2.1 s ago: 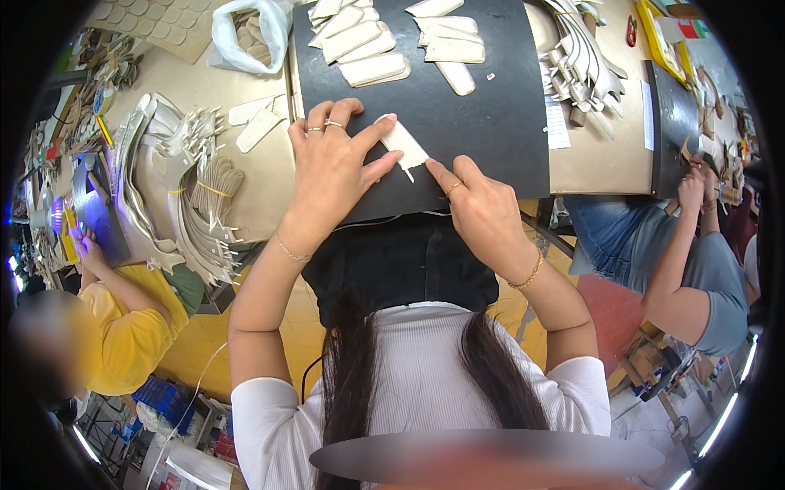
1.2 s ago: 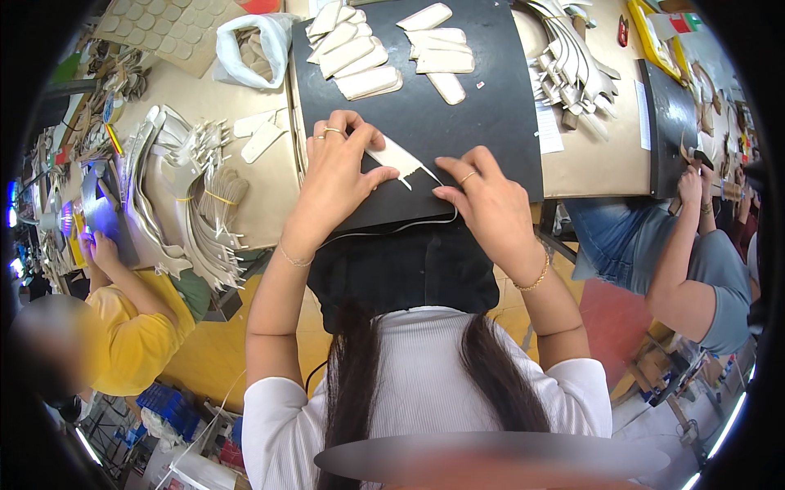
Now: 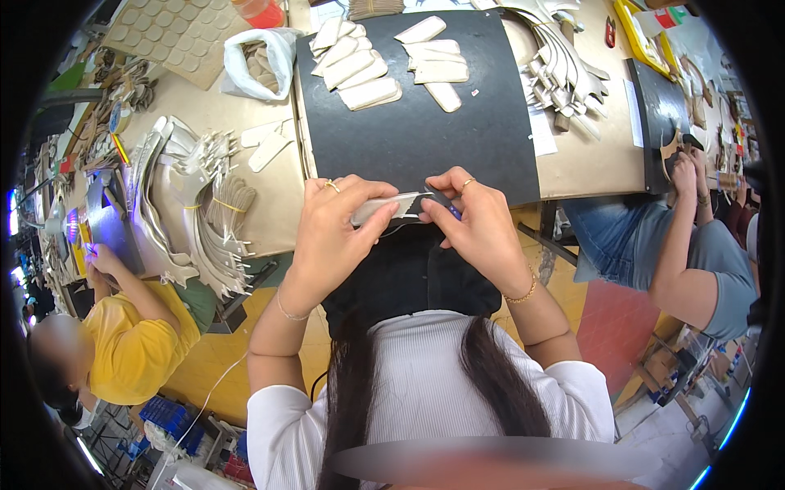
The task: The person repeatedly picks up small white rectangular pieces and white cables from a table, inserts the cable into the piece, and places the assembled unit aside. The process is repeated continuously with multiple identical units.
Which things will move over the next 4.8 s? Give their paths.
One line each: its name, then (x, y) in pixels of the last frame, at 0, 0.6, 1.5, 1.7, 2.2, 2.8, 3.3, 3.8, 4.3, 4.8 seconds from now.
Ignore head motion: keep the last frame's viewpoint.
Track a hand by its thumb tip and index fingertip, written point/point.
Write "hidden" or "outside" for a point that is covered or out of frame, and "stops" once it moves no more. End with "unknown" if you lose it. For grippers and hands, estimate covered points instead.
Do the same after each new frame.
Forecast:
white rectangular piece: (384, 207) (263, 148) stops
white rectangular piece: (442, 72) (442, 72) (442, 72) (443, 73) (439, 140) (412, 177) stops
long thin white cord: (399, 228) (374, 240) (408, 225) (430, 223) (426, 224) (427, 230) (428, 230) (427, 227) (436, 225) (427, 225)
purple-handled thread snips: (446, 206) (498, 195) (546, 191) (571, 196) (571, 194) hidden hidden hidden hidden hidden
left hand: (391, 209)/(388, 197) (342, 167)/(307, 119) (438, 106)/(433, 90) (430, 83)/(431, 63) (423, 151)/(430, 128) (399, 206)/(401, 181) (397, 207)/(404, 182) (393, 208)/(398, 184) (394, 206)/(405, 178) (399, 197)/(417, 170)
right hand: (425, 206)/(429, 188) (470, 152)/(472, 137) (521, 157)/(520, 153) (558, 162)/(552, 156) (553, 165)/(544, 156) (438, 178)/(418, 159) (441, 179)/(422, 161) (450, 185)/(428, 165) (467, 188)/(441, 166) (461, 191)/(444, 172)

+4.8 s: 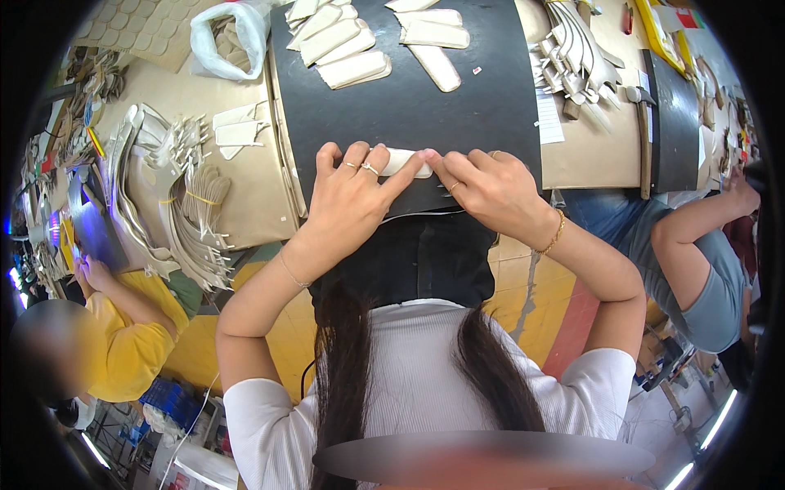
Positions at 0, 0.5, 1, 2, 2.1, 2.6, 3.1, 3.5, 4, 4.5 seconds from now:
white rectangular piece: (405, 163) (418, 171) (418, 170) (385, 155) (392, 157) stops
long thin white cord: (417, 214) (429, 215) (426, 221) (382, 237) (386, 231) (387, 232) (386, 226) (382, 225) (381, 230) (378, 221)
left hand: (387, 182)/(408, 155) (411, 185)/(424, 156) (411, 182)/(423, 155) (379, 162)/(372, 136) (386, 163)/(376, 137) (386, 163)/(374, 136) (375, 155)/(376, 136) stops
right hand: (455, 178)/(438, 157) (451, 175)/(448, 156) (455, 194)/(438, 161) (411, 129)/(407, 110) (412, 141)/(413, 120) (420, 123)/(416, 111) (397, 121)/(395, 114) (414, 165)/(398, 136) (388, 120)/(389, 111) (424, 169)/(395, 140)

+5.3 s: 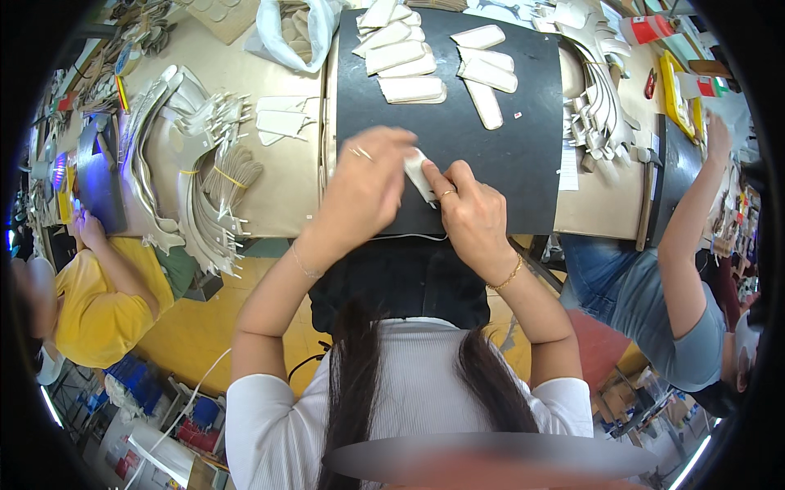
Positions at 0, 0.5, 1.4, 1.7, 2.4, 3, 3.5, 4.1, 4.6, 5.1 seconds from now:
white rectangular piece: (421, 175) (427, 182) (412, 186) (407, 202) (394, 208) (286, 105) stops
long thin white cord: (411, 235) (417, 244) (418, 247) (396, 246) (394, 241) (333, 245) (349, 243) (406, 261) (350, 269) (242, 325)
purple-handled thread snips: hidden hidden (492, 218) (473, 224) (471, 223) hidden hidden (511, 247) (555, 225) (556, 201)
left hand: (396, 165)/(409, 152) (410, 192)/(425, 165) (414, 193)/(408, 171) (411, 208)/(402, 192) (393, 213)/(384, 197) (325, 286)/(323, 273) (348, 256)/(342, 253) (350, 291)/(350, 285) (213, 327)/(158, 296) unknown
right hand: (440, 191)/(432, 164) (466, 219)/(453, 194) (470, 210)/(493, 174) (462, 227)/(465, 197) (454, 208)/(454, 186) (413, 264)/(421, 256) (384, 268)/(387, 257) (551, 194)/(531, 192) (588, 181)/(578, 184) (588, 171)/(574, 167)

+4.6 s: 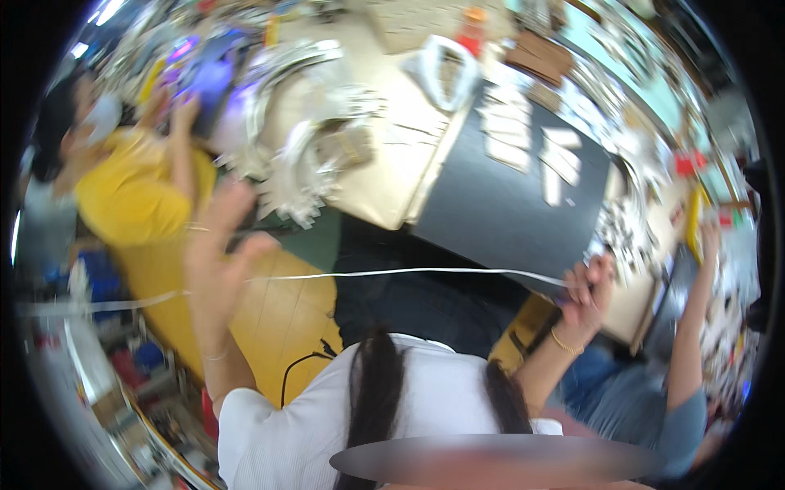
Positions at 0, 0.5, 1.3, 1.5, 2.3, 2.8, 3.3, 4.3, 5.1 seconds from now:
white rectangular piece: (507, 153) (507, 153) (507, 153) (507, 153) (507, 153) (507, 153) (507, 153) (507, 153) (492, 225)
long thin white cord: (399, 271) (273, 274) (168, 361) (225, 336) (352, 266) (456, 266) (437, 236) (436, 262) (524, 279)
purple-handled thread snips: (574, 292) (582, 264) (595, 277) (603, 280) (673, 336) (664, 372) (651, 331) (631, 345) hidden
right hand: (607, 263)/(600, 262) (610, 245)/(601, 240) (629, 256)/(619, 252) (635, 259)/(625, 258) (706, 345)/(709, 332) (692, 395)/(698, 384) (670, 334)/(674, 318) (668, 376)/(671, 374) (564, 264)/(560, 258)

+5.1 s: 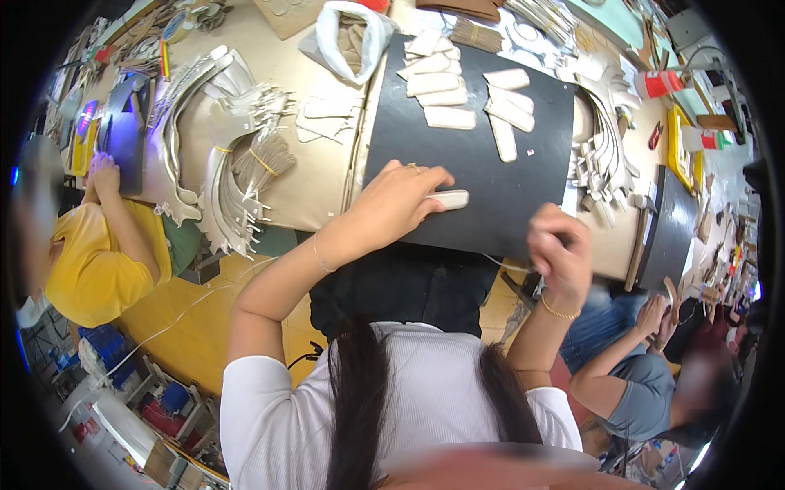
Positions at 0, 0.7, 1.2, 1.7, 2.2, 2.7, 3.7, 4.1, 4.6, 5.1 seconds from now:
white rectangular piece: (444, 200) (427, 204) (418, 204) (433, 205) (434, 203) (446, 201) (458, 205) (457, 205) (463, 202) (462, 200)
long thin white cord: (491, 258) (318, 244) (319, 242) (323, 239) (324, 239) (330, 239) (211, 302) (213, 310) (221, 291) (221, 290)
left hand: (436, 199)/(442, 185) (419, 246)/(420, 214) (418, 246)/(423, 214) (421, 243)/(421, 212) (423, 237)/(438, 205) (419, 218)/(449, 196) (428, 217)/(453, 195) (424, 206)/(442, 187) (430, 212)/(444, 185) (432, 211)/(447, 184)
right hand: (533, 235)/(528, 228) (420, 190)/(425, 194) (423, 190)/(428, 194) (466, 203)/(479, 209) (464, 202)/(475, 207) (469, 234)/(463, 208) (471, 237)/(464, 203) (474, 213)/(461, 182) (464, 209)/(463, 191) (461, 220)/(459, 190)

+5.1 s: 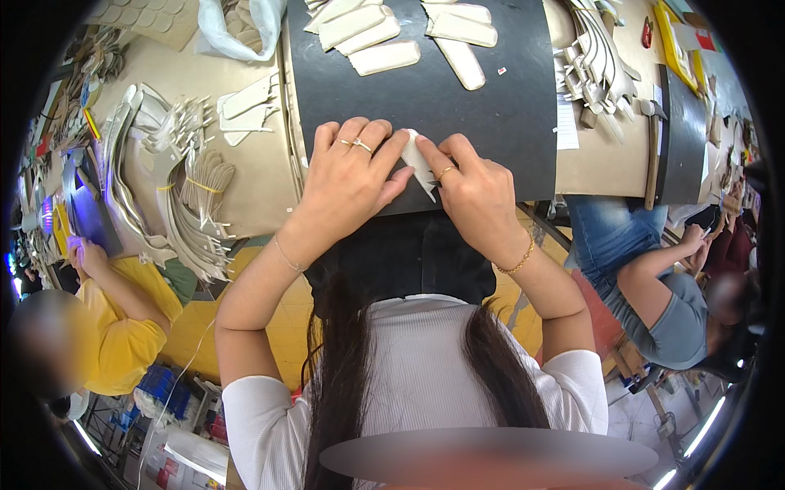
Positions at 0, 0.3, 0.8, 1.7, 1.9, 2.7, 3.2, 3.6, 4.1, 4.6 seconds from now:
white rectangular piece: (420, 160) (415, 161) (418, 163) (414, 205) (414, 223) (238, 107) stops
white rectangular piece: (384, 56) (384, 56) (384, 56) (384, 56) (384, 56) (384, 56) (384, 56) (385, 66) (393, 99) (408, 161)
small bunch of white rectangular pieces: (357, 28) (357, 28) (357, 28) (357, 28) (357, 28) (357, 28) (357, 36) (367, 36) (392, 52) (397, 59)
long thin white cord: (206, 333) (206, 328) (213, 345) (446, 175) (249, 294) (322, 234) (323, 234) (323, 236) (324, 237) (487, 205)
purple-handled thread snips: hidden hidden hidden (469, 199) (463, 199) (524, 161) (548, 162) (532, 160) (525, 166) (523, 168)
left hand: (402, 170)/(408, 135) (400, 166)/(405, 133) (400, 166)/(406, 130) (391, 198)/(386, 183) (392, 212)/(387, 197) (279, 81)/(266, 59) (348, 39)/(337, 26) (352, 58)/(350, 56) (391, 84)/(389, 84) (404, 148)/(407, 127)
right hand: (438, 171)/(425, 138) (440, 175)/(423, 145) (458, 194)/(442, 167) (460, 198)/(464, 171) (448, 197)/(449, 170) (482, 147)/(492, 127) (519, 138)/(515, 129) (502, 141)/(496, 126) (491, 151)/(485, 137) (482, 155)/(480, 124)

